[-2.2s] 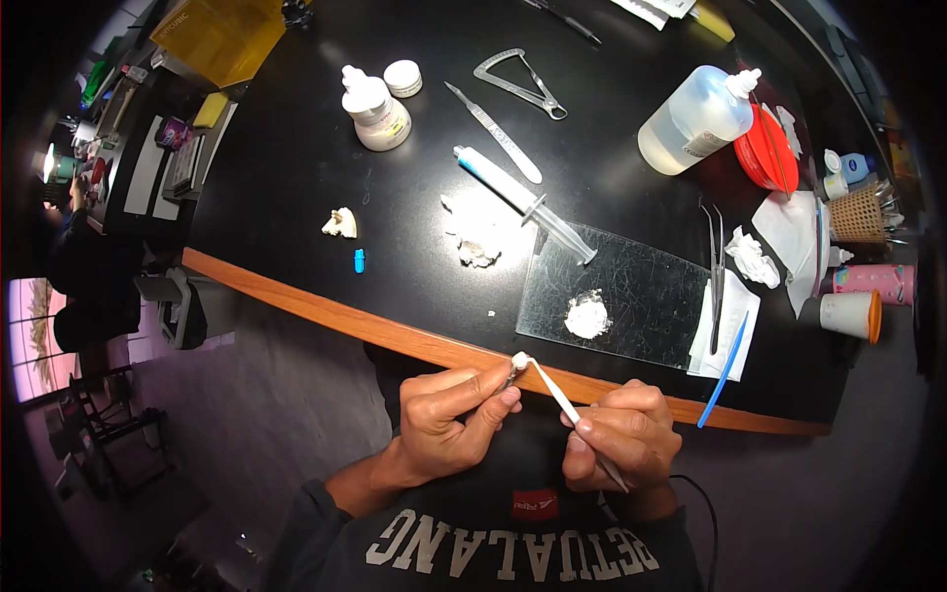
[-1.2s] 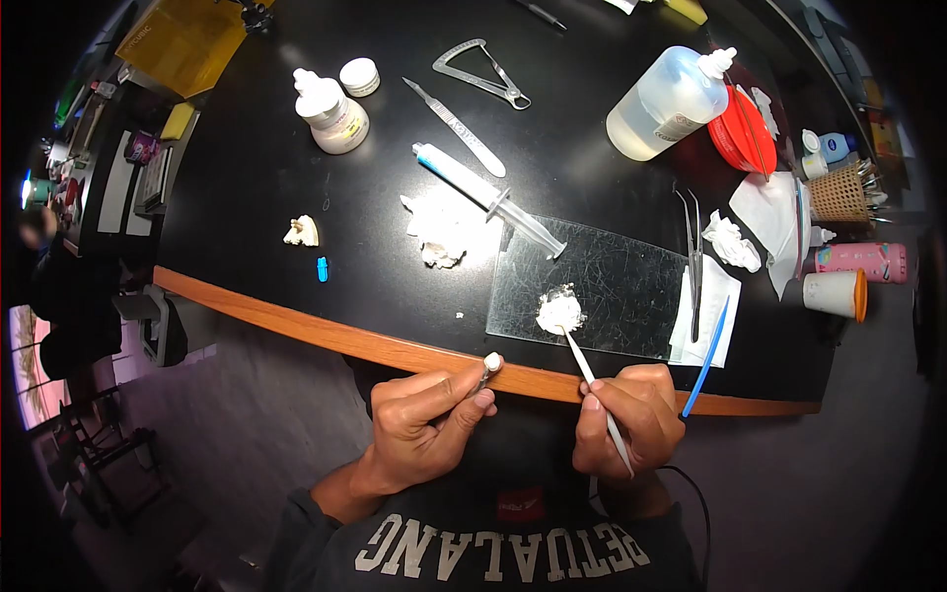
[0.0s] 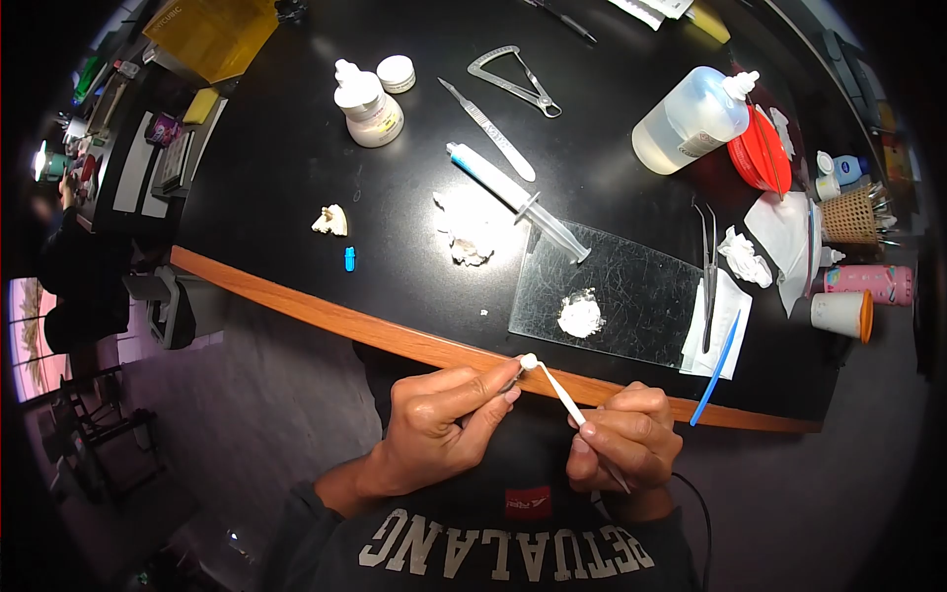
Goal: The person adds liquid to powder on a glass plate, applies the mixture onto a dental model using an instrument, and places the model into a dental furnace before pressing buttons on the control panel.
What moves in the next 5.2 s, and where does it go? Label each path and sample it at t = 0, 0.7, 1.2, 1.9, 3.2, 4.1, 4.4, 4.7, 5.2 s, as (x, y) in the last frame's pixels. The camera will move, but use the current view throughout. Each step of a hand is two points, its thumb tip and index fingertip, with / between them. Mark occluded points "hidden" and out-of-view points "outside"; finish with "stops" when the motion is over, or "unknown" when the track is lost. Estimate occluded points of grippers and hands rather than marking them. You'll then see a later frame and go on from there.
small white dental crown: (528, 361) (523, 354) (523, 355) (529, 350) (530, 349) (531, 349) (526, 344) stops
right hand: (575, 427)/(577, 430) (554, 432)/(566, 428) (559, 429)/(568, 426) (549, 435)/(564, 424) (555, 429)/(563, 425) (545, 437)/(558, 429) (566, 429)/(575, 427) (557, 422)/(569, 413) (559, 421)/(570, 412)

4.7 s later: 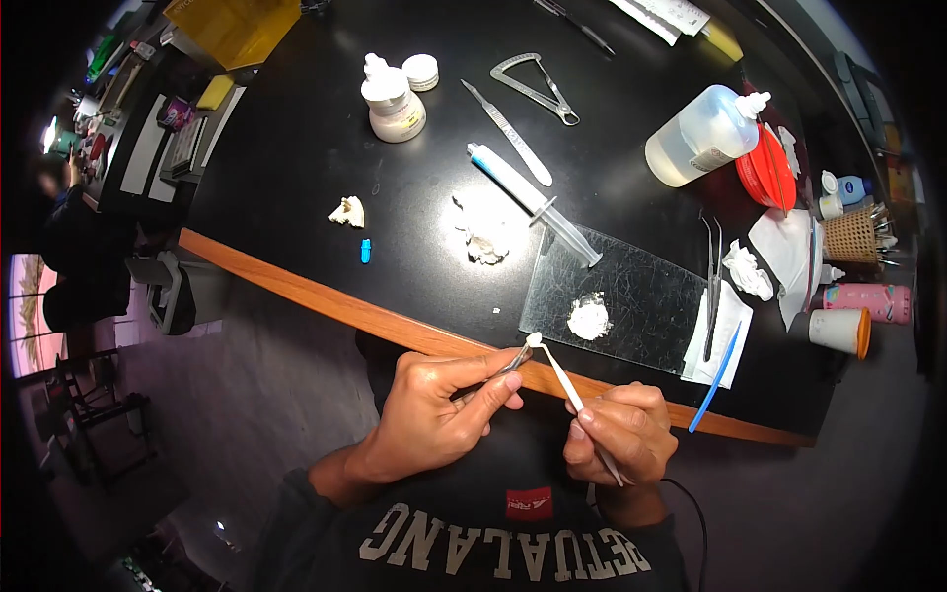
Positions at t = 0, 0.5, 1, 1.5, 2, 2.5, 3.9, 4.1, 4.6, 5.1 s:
white dental instrument with bent tip: (582, 411) (582, 412) (631, 416) (640, 398) (620, 399) (601, 412) (620, 398) (621, 397) (602, 410) (597, 408)
metal locking tweezers: (500, 374) (501, 375) (527, 381) (520, 359) (535, 366) (539, 359) (530, 358) (529, 357) (530, 355) hidden
small white dental crown: (534, 340) (533, 341) (543, 357) (548, 342) (566, 352) (565, 347) (561, 340) (562, 339) (561, 336) hidden
left hand: (511, 377)/(524, 352) (512, 376)/(525, 352) (518, 389)/(540, 358) (509, 362)/(537, 326) (504, 377)/(530, 338) (512, 373)/(526, 339) (513, 366)/(531, 332) stops
right hand: (564, 421)/(577, 412) (565, 420)/(577, 411) (624, 422)/(635, 414) (631, 396)/(635, 387) (615, 396)/(617, 385) (595, 422)/(600, 415) (613, 396)/(616, 382) (614, 398)/(619, 384) (591, 420)/(599, 414) (584, 416)/(591, 412)

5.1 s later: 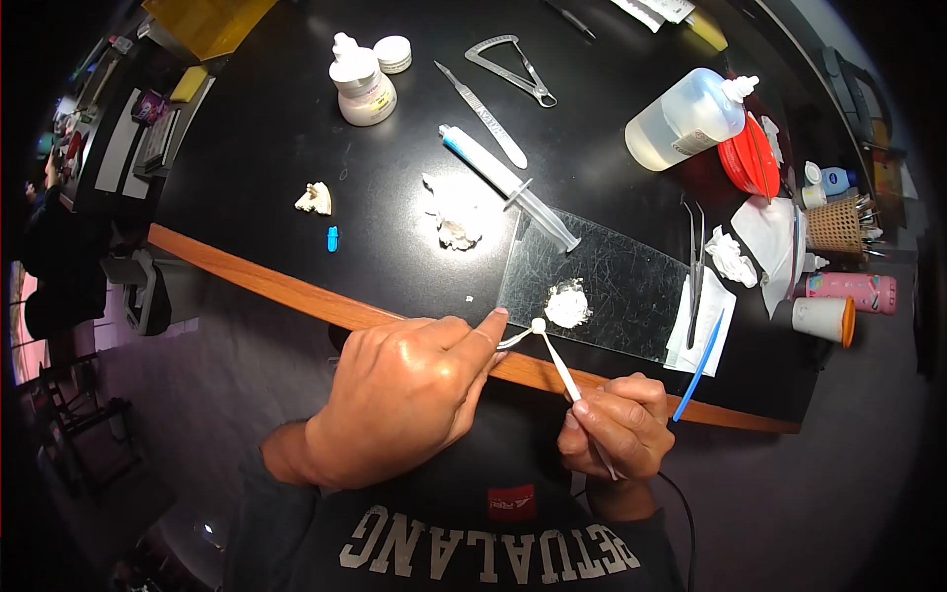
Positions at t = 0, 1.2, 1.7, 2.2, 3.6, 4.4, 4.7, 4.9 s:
white dental instrument with bent tip: (579, 400) (581, 411) (578, 410) (660, 366) (646, 287) stops
metal locking tweezers: hidden (502, 354) (503, 354) (505, 334) (305, 305) (228, 220) (272, 185) (285, 182)
small white dental crown: hidden (539, 337) (538, 336) (541, 311) (330, 270) (253, 164) (298, 136) (315, 136)
right hand: (565, 408)/(573, 404) (570, 412)/(574, 412) (567, 414)/(569, 413) (649, 373)/(655, 356) (696, 365)/(686, 285) (538, 226)/(558, 195) (495, 201)/(533, 172) (494, 203)/(523, 169)

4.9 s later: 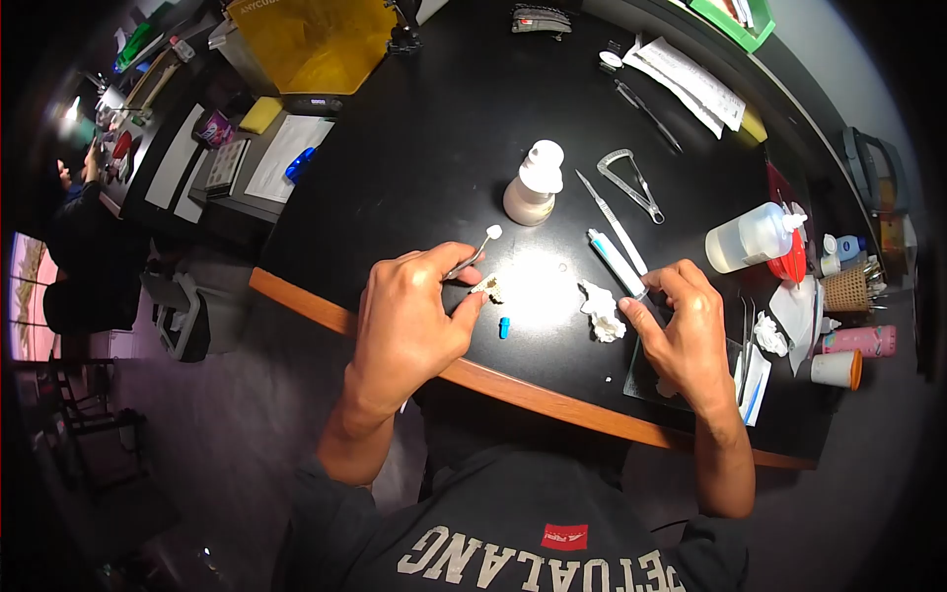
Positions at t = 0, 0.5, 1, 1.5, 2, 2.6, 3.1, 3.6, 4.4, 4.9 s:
metal locking tweezers: (460, 268) (471, 278) (483, 276) (484, 274) (484, 274) (483, 276) (446, 312) (561, 363) (666, 398) (659, 388)
small white dental crown: (494, 231) (507, 242) (513, 243) (512, 242) (513, 242) (512, 242) (477, 252) (563, 277) (677, 316) (663, 322)
syringe with blue gel: (636, 289) (593, 347) (577, 355) (580, 354) (579, 352) (592, 351) (565, 318) (572, 325) stops
small plaster dental model: (488, 289) (488, 289) (501, 307) (504, 305) (506, 306) (506, 305) (503, 309) (503, 309) (503, 309) (510, 312)
left hand: (478, 294)/(475, 252) (496, 319)/(484, 252) (499, 310)/(490, 256) (498, 310)/(489, 260) (494, 310)/(489, 262) (501, 313)/(489, 259) (469, 318)/(480, 272) (532, 386)/(500, 293) (513, 338)/(511, 261) (516, 342)/(511, 263)
right hand: (631, 307)/(651, 281) (590, 370)/(600, 342) (573, 371)/(576, 346) (578, 369)/(579, 344) (577, 371)/(579, 345) (593, 369)/(596, 343) (553, 366)/(569, 336) (547, 390)/(543, 368) (679, 390)/(640, 380) (667, 386)/(636, 370)

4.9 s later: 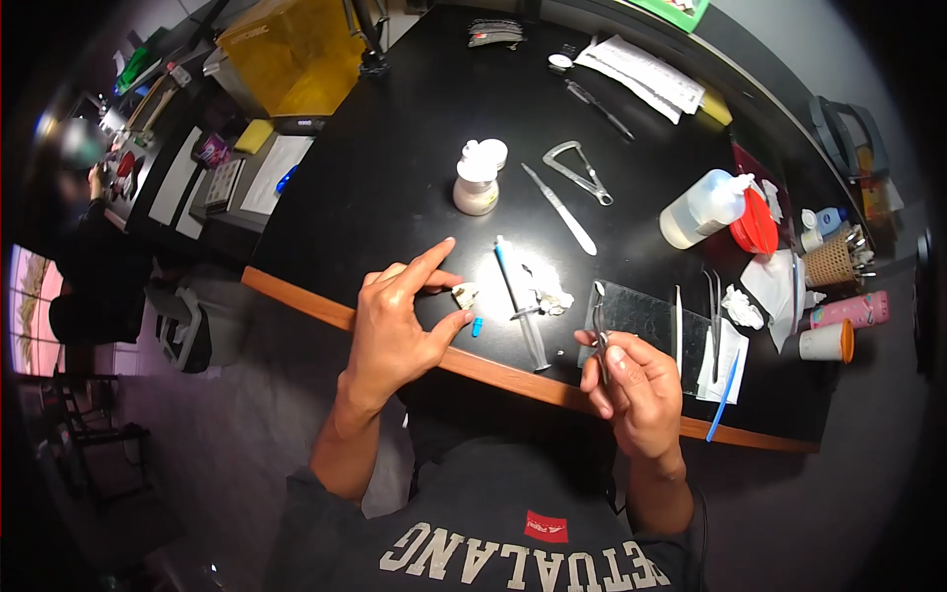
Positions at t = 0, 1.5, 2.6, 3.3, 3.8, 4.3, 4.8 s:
metal locking tweezers: (602, 352) (537, 343) (544, 343) (545, 342) (544, 342) (545, 343) (586, 316)
small white dental crown: (599, 287) (493, 326) (498, 328) (498, 329) (498, 329) (498, 329) (483, 327)
small plaster dental model: (466, 296) (500, 339) (504, 341) (504, 342) (504, 341) (503, 341) (492, 339)
left hand: (465, 318)/(452, 245) (491, 356)/(482, 270) (493, 359)/(482, 274) (495, 361)/(484, 276) (495, 360)/(484, 278) (494, 362)/(484, 279) (484, 356)/(473, 275)
right hand: (610, 350)/(578, 336) (540, 352)/(541, 333) (546, 353)/(548, 339) (547, 354)/(552, 336) (546, 354)/(553, 335) (545, 355)/(552, 336) (597, 325)/(593, 304)

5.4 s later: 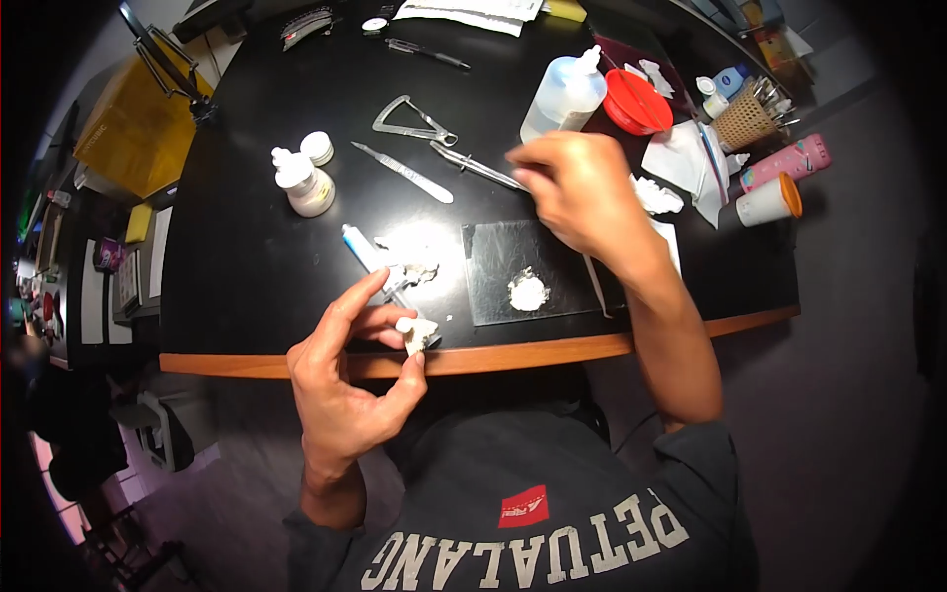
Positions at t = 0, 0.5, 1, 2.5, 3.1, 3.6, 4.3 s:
white dental instrument with bent tip: (592, 274) (585, 249) (593, 319) (579, 341) (554, 360) stops
small white dental crown: (404, 324) (439, 300) (478, 302) (479, 309) stops
small plaster dental model: (420, 334) (452, 308) (489, 305) stops
left hand: (409, 354)/(382, 270) (444, 333)/(417, 248) (484, 330)/(458, 251) (488, 337)/(450, 253) (497, 335)/(454, 257) stops
right hand: (525, 171)/(525, 161) (591, 262)/(601, 265) (594, 339)/(592, 324) (579, 349)/(577, 336) (550, 375)/(555, 360) stops

